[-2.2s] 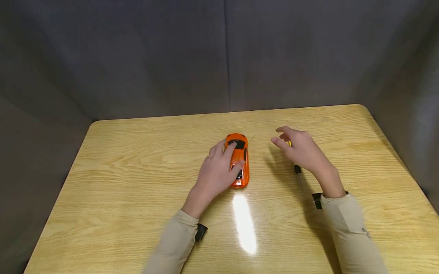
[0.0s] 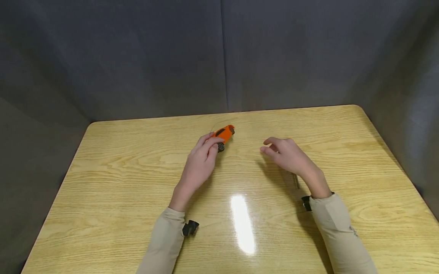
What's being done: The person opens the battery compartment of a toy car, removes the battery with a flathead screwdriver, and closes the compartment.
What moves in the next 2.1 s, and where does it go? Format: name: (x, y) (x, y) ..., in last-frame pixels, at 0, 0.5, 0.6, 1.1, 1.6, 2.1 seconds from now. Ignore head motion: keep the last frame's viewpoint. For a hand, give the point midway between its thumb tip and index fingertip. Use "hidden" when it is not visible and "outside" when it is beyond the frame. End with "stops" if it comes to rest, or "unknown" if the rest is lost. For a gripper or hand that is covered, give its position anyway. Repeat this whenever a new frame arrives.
orange toy car: (217, 139) (215, 139) (215, 139) (210, 133) (225, 140) (231, 144)
left hand: (221, 141) (216, 140) (216, 140) (209, 134) (219, 135) (219, 135)
right hand: (261, 146) (263, 144) (263, 144) (265, 143) (270, 134) (273, 129)

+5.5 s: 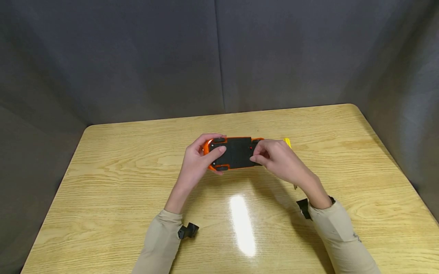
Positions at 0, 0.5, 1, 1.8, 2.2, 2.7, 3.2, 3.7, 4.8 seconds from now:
orange toy car: (237, 153) (236, 152) (234, 151) (237, 154) (237, 154) (235, 153) (228, 149) (221, 147) (214, 144)
black battery cover: (241, 152) (241, 152) (239, 149) (244, 153) (244, 153) (250, 148) (274, 134) (284, 134) (279, 147)
left hand: (225, 143) (223, 142) (222, 141) (226, 143) (226, 143) (224, 142) (216, 139) (208, 135) (194, 131)
right hand: (252, 158) (253, 158) (249, 146) (247, 145) (247, 144) (255, 138) (277, 125) (284, 122) (280, 136)

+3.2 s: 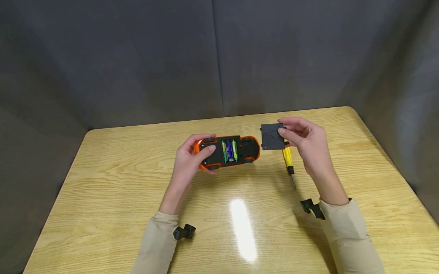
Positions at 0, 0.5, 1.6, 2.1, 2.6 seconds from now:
orange toy car: (227, 151) (221, 149) (213, 147) stops
black battery cover: (272, 136) (282, 136) (278, 149) (272, 155) (270, 162)
left hand: (215, 141) (208, 137) (194, 134) stops
right hand: (275, 127) (282, 124) (279, 138) (273, 143) (269, 148)

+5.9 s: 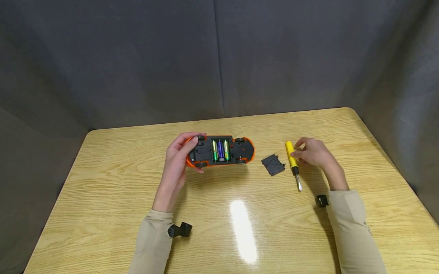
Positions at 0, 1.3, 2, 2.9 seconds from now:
yellow-handled flathead screwdriver: (294, 164) (294, 164) (294, 164) (295, 145)
right hand: (290, 150) (286, 153) (287, 154) (292, 135)

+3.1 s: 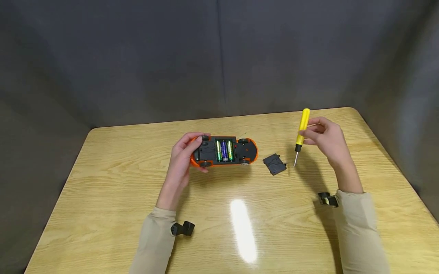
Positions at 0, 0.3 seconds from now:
yellow-handled flathead screwdriver: (300, 137) (306, 125)
right hand: (298, 128) (305, 118)

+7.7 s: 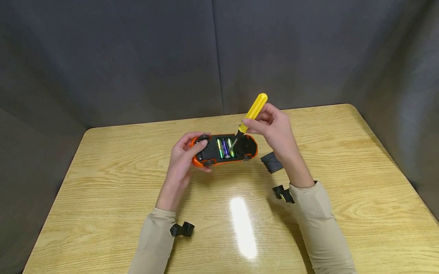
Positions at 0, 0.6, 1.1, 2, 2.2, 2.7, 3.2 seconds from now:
orange toy car: (224, 149) (220, 146) (217, 145) (219, 145) (221, 146) (229, 151) (231, 155)
yellow-handled flathead screwdriver: (248, 122) (243, 126) (239, 137) (249, 144) (250, 131) (258, 118) (258, 119)
right hand: (246, 118) (239, 127) (237, 140) (245, 149) (245, 135) (252, 118) (253, 118)

